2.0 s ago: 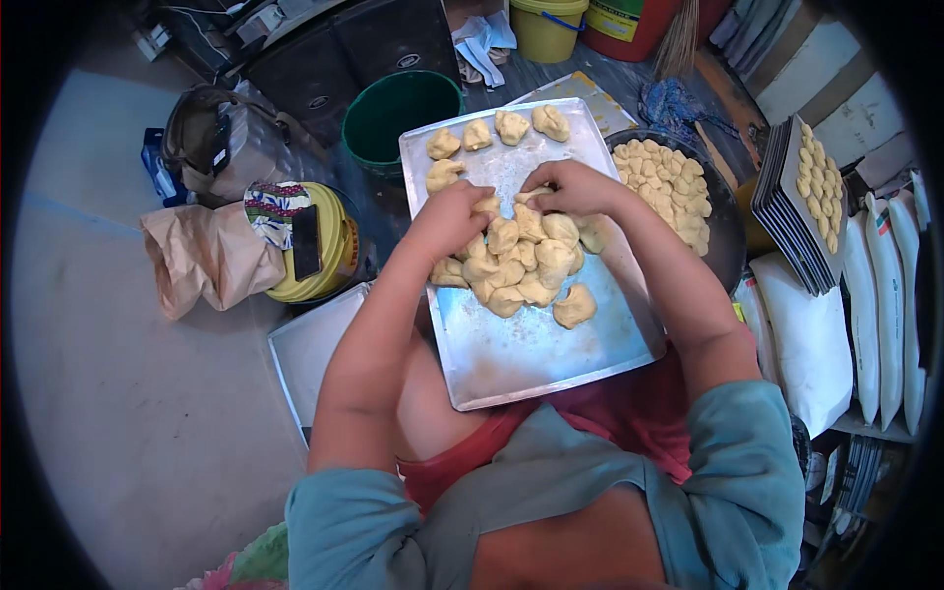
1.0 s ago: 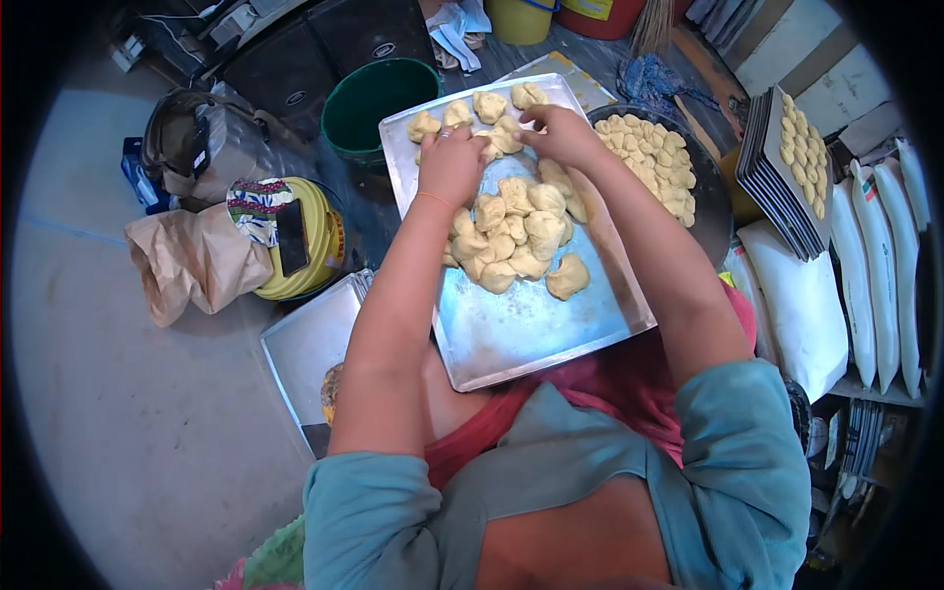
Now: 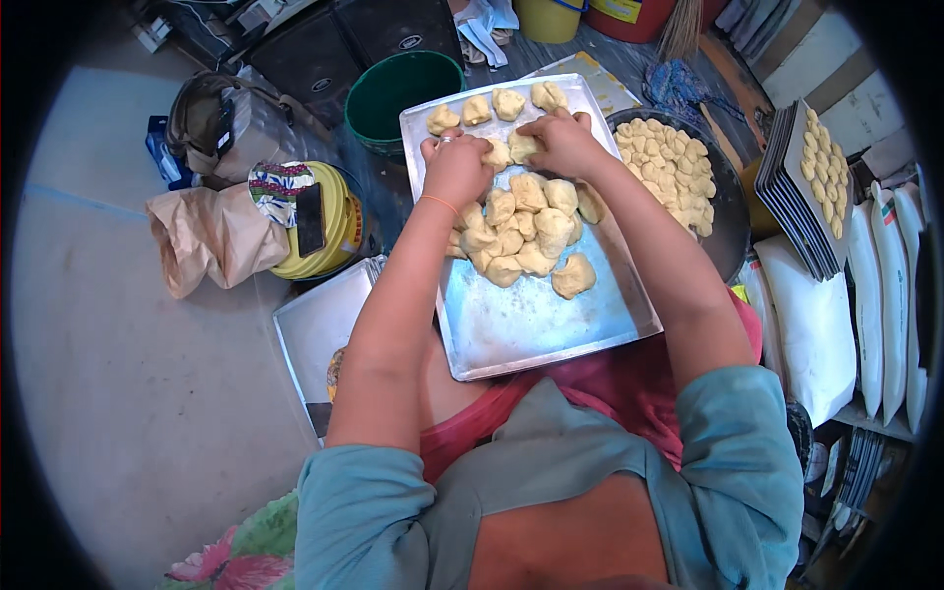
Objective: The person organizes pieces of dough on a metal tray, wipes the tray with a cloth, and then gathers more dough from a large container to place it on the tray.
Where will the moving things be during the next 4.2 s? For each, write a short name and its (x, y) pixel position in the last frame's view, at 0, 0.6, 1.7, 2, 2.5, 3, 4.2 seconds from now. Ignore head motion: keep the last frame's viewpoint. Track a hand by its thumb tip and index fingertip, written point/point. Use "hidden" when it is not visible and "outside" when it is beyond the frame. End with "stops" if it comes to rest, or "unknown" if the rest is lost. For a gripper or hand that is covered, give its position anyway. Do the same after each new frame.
dough piece: (496, 153) (492, 157) (462, 156) (463, 156) (461, 145) (494, 155) (493, 153)
dough piece: (522, 146) (528, 147) (488, 153) (487, 143) (486, 150) (529, 145) (529, 145)
left hand: (490, 171)/(486, 145) (476, 167)/(465, 139) (462, 160)/(460, 141) (463, 150)/(460, 140) (462, 156)/(462, 137) (491, 168)/(493, 151) (489, 207)/(483, 197)
right hand: (533, 161)/(524, 131) (530, 108)/(520, 82) (499, 160)/(489, 130) (492, 148)/(493, 121) (497, 163)/(495, 145) (540, 181)/(541, 166) (588, 180)/(591, 154)

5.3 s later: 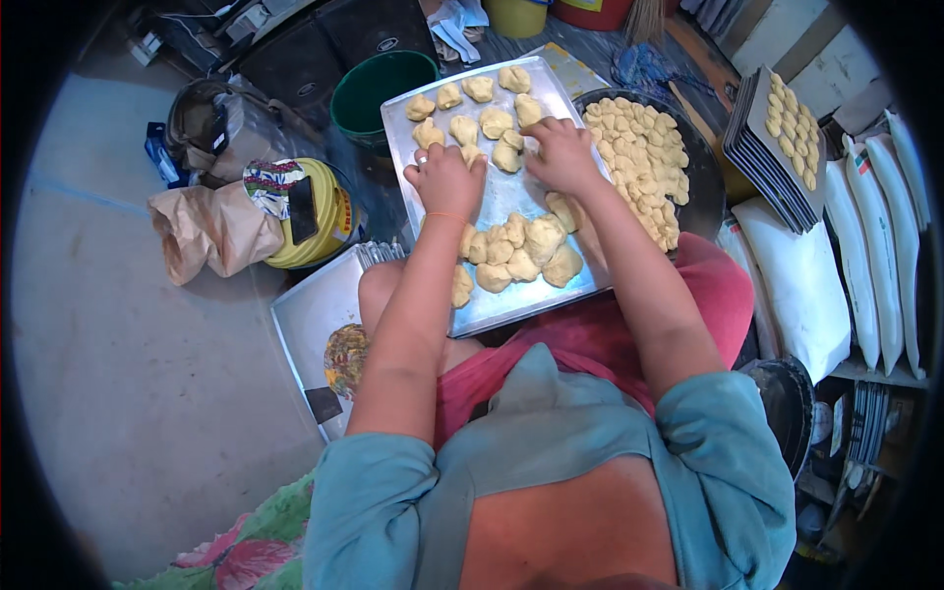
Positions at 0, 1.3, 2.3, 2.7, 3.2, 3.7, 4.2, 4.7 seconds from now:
dough piece: (472, 155) hidden (481, 174) stops
dough piece: (466, 240) (466, 240) (439, 238) (441, 223) (445, 214) (446, 214) (458, 227) (458, 227)
dough piece: hidden hidden hidden hidden (516, 198) (535, 200) stops
dough piece: hidden hidden hidden (538, 200) (575, 186) stops
left hand: (478, 167)/(456, 160) (519, 181)/(515, 154) (446, 248)/(448, 226) (442, 232)/(441, 206) (459, 253)/(460, 227) (444, 222)/(438, 202) (474, 264)/(468, 242) (508, 318)/(507, 288)
right hand: (536, 162)/(528, 134) (531, 124)/(535, 93) (532, 212)/(524, 182) (536, 209)/(531, 188) (512, 222)/(505, 193) (537, 217)/(541, 190) (563, 261)/(554, 237) (569, 286)/(567, 237)

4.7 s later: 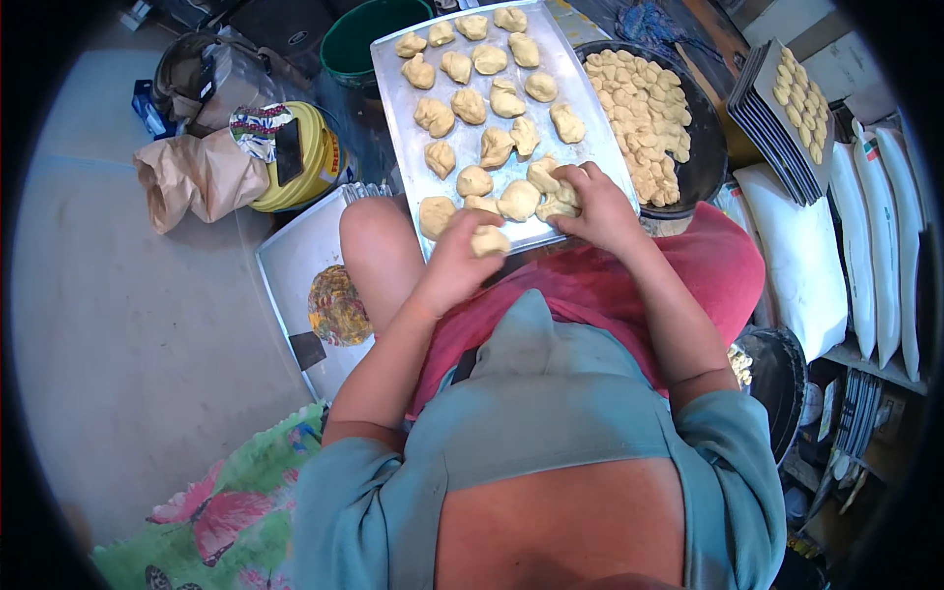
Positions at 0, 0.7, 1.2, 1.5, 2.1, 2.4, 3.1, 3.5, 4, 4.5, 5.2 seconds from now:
dough piece: (437, 217) (437, 217) (437, 217) (437, 217) (437, 217) (437, 217) (461, 202) stops
dough piece: (474, 181) hidden hidden hidden (482, 182) (500, 197) (497, 205) (509, 201) stops
dough piece: (481, 206) (481, 206) (481, 206) (481, 206) (531, 201) (539, 194) (538, 194) (536, 186) (546, 185) stops
dough piece: (518, 201) (518, 201) (581, 170) stops
left hand: (493, 252)/(492, 221) (485, 157)/(493, 135) (482, 155)/(478, 128) (497, 154)/(492, 135) (479, 198)/(471, 175) (508, 208)/(493, 194) (473, 214)/(458, 194) (513, 220)/(501, 191) (460, 164)/(450, 142) (503, 163)/(503, 145) (356, 275)/(345, 270)
right hand: (559, 224)/(558, 173) (610, 155)/(612, 124) (559, 174)/(580, 157) (522, 146)/(524, 123) (537, 201)/(540, 194) (542, 213)/(544, 191) (542, 200)/(541, 179) (538, 186)/(535, 174) (539, 143)/(536, 113) (544, 137)/(541, 114) (395, 223)/(387, 210)

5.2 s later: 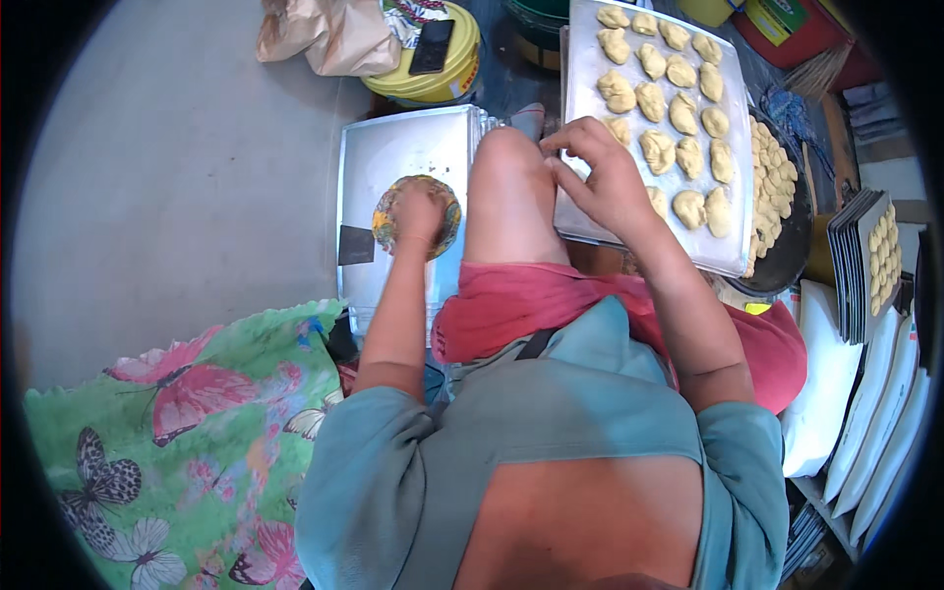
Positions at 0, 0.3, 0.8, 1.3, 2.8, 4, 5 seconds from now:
metal baking tray: (404, 204) (404, 204) (404, 204) (389, 200) (379, 198) (328, 243) (313, 239)
round yellow patterned cloth: (416, 218) (416, 218) (416, 218) (416, 218) (399, 207) (348, 113) (294, 106)
left hand: (445, 194)/(434, 183) (473, 210)/(470, 199) (479, 206)/(473, 188) (483, 193)/(483, 175) (381, 182)/(390, 176) (293, 297)/(305, 281) (208, 390)/(208, 336)
right hand: (559, 165)/(559, 150) (531, 187)/(530, 172) (533, 183)/(533, 168) (546, 180)/(545, 165) (391, 178)/(436, 117) (366, 101)/(338, 101) (270, 146)/(264, 115)

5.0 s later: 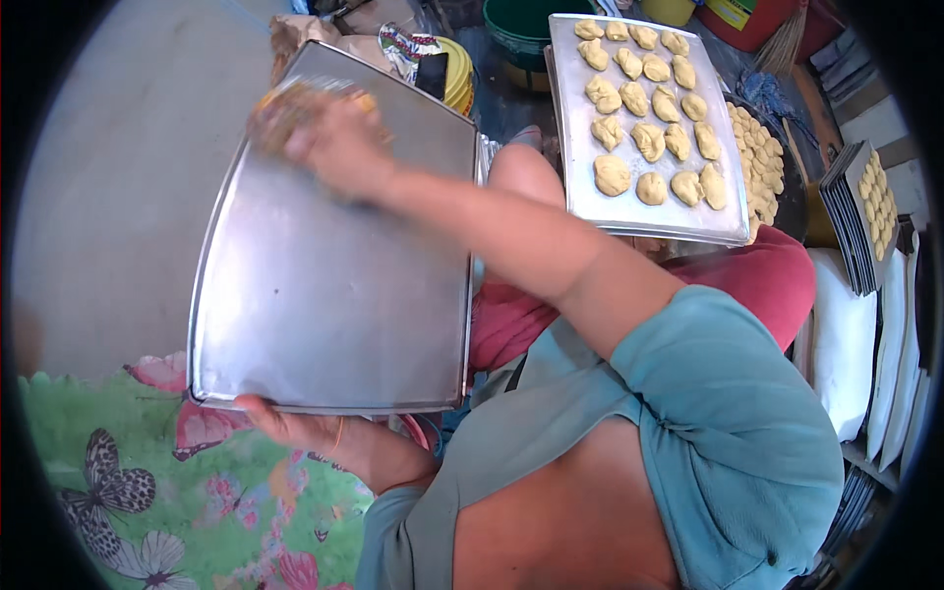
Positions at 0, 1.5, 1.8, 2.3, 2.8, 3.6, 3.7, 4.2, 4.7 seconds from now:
metal baking tray: (342, 251) (357, 211) (362, 205) (351, 203) (589, 116) (676, 125) (673, 125) (680, 122) (680, 122)
round yellow patterned cloth: (317, 130) (340, 141) (378, 129) (405, 66) (582, 106) (756, 204) (757, 205) (666, 142) (518, 224)
left hand: (237, 396)/(237, 344) (272, 310)/(264, 276) (279, 306)/(277, 273) (231, 366)/(231, 329) (548, 231)/(573, 176) (564, 152)/(551, 144) (561, 152)/(550, 141) (392, 255)/(369, 248) (399, 276)/(360, 266)
right hand: (302, 158)/(295, 131) (329, 209)/(305, 173) (354, 159)/(354, 123) (370, 103)/(380, 67) (556, 78)/(533, 63) (739, 173)/(742, 149) (742, 169)/(748, 146) (694, 116)/(677, 98) (526, 210)/(510, 154)

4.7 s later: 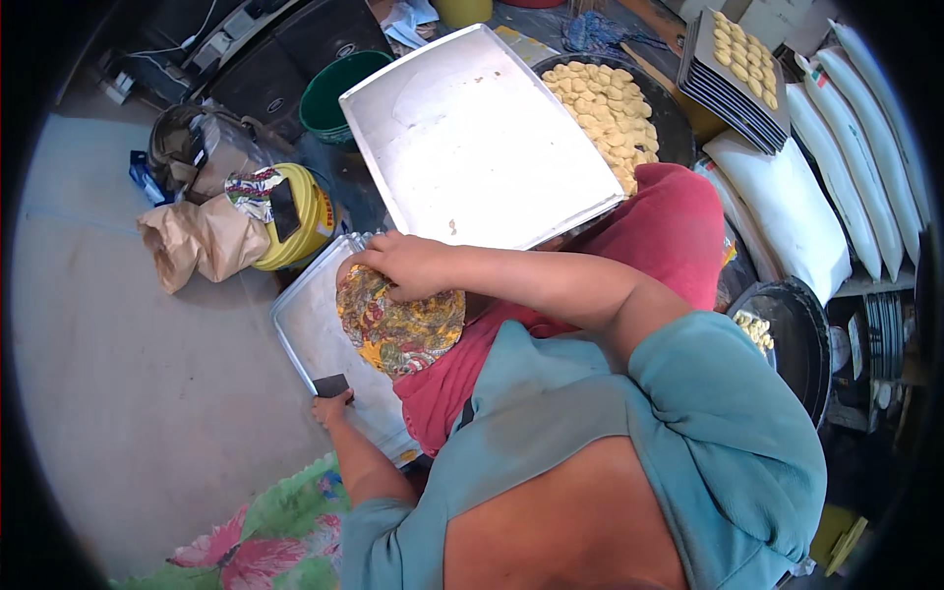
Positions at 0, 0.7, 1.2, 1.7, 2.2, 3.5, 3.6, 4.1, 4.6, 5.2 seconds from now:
metal baking tray: (472, 140) (472, 140) (472, 140) (450, 143) (442, 139) (450, 139) (445, 149) (445, 149) (445, 149) (457, 154)
round yellow patterned cloth: (398, 314) (412, 320) (395, 333) (378, 330) (378, 330) (378, 330) (384, 332) (372, 322) (588, 148) (426, 155)
dark flat scraper: (332, 386) (400, 255) (517, 247) (464, 203) (493, 159) (443, 30) (351, 72) (304, 293) (314, 286) (314, 286)
left hand: (350, 392)/(316, 399) (388, 273)/(374, 256) (369, 314)/(345, 293) (424, 262)/(407, 229) (437, 263)/(406, 232) (429, 260)/(404, 233) (397, 280)/(356, 255) (346, 309)/(340, 301) (393, 234)/(397, 215) (363, 262)/(416, 223)
right hand: (395, 301)/(357, 260) (402, 264)/(347, 223) (508, 283)/(483, 259) (447, 242)/(433, 220) (490, 193)/(467, 172) (436, 34)/(426, 24) (365, 80)/(340, 72) (338, 317)/(294, 266) (582, 158)/(577, 113) (430, 178)/(406, 144)

